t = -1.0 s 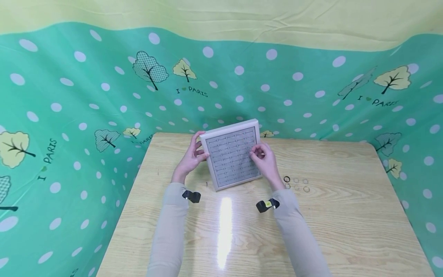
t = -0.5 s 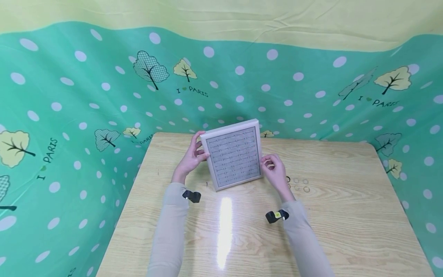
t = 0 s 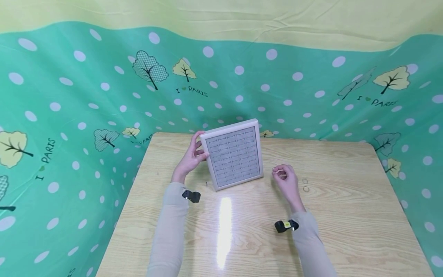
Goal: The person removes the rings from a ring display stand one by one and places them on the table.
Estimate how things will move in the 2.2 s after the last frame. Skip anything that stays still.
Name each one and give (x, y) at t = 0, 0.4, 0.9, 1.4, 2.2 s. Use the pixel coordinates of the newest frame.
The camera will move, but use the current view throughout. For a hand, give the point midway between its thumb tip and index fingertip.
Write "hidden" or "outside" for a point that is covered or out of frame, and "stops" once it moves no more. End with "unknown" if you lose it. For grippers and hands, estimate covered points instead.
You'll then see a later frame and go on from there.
small thin ring: (273, 172) (281, 182) (287, 190) stops
right hand: (272, 173) (281, 182) (287, 193) (287, 196) (286, 197)

